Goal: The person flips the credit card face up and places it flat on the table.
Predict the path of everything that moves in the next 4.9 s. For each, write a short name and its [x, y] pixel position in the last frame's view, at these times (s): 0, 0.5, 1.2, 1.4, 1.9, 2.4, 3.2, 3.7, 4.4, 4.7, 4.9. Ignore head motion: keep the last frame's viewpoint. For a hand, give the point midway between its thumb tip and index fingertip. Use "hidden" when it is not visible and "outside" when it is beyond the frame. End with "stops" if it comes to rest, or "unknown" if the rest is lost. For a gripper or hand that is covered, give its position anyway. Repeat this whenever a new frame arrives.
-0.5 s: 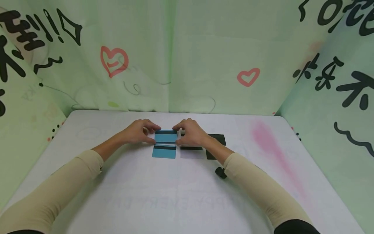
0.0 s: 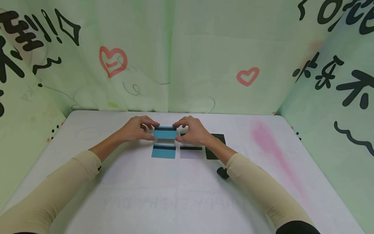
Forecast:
blue VIP credit card: [165, 133] [165, 132] [167, 132] [168, 131] [171, 130] [176, 131] stops
right hand: [180, 132] [179, 132] [180, 132] [181, 131] [183, 127] [183, 124] [182, 124] [181, 125] [180, 129] [180, 131] [180, 132]

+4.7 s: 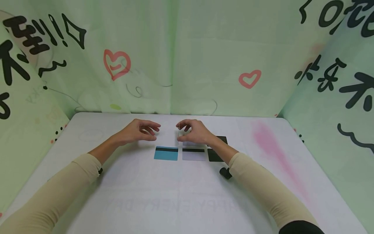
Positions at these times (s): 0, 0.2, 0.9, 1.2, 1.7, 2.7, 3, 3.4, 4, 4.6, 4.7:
blue VIP credit card: [179, 135] [179, 135] [180, 133] [180, 132] [179, 131] [175, 130] [174, 131] [173, 133] stops
left hand: [164, 132] [164, 132] [164, 132] [164, 132] [165, 132] [166, 131] [167, 131] [168, 131] [171, 133] stops

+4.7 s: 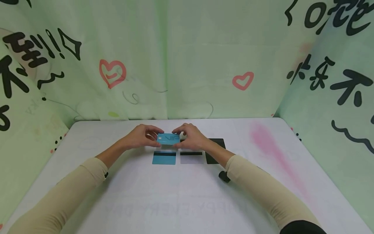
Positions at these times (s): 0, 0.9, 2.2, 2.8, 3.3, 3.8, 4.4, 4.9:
left hand: [168, 138] [167, 141] [166, 143] [166, 143] [165, 144] [164, 151] [163, 156] [163, 157]
right hand: [178, 139] [180, 140] [179, 142] [179, 142] [180, 143] [179, 149] [178, 156] [178, 157]

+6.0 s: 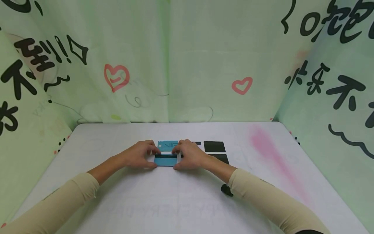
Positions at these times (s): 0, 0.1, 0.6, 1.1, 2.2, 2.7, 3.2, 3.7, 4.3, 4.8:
blue VIP credit card: [166, 160] [166, 160] [166, 159] [166, 159] [171, 157] [176, 156] [179, 155] [180, 154] [178, 155] [176, 154]
right hand: [178, 159] [178, 159] [178, 158] [179, 157] [184, 153] [187, 151] [187, 149] [186, 147] [183, 149] [181, 153]

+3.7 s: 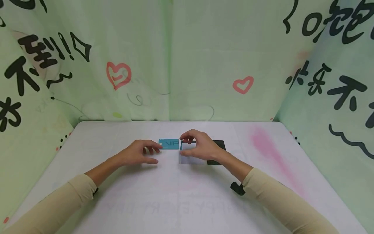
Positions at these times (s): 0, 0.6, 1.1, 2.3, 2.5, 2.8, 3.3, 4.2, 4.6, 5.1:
blue VIP credit card: [181, 153] [179, 153] [177, 153] [169, 152] [169, 152] [168, 153] [168, 153] [167, 156] stops
right hand: [186, 145] [184, 148] [182, 151] [177, 155] [177, 155] [176, 155] [176, 155] [179, 156] stops

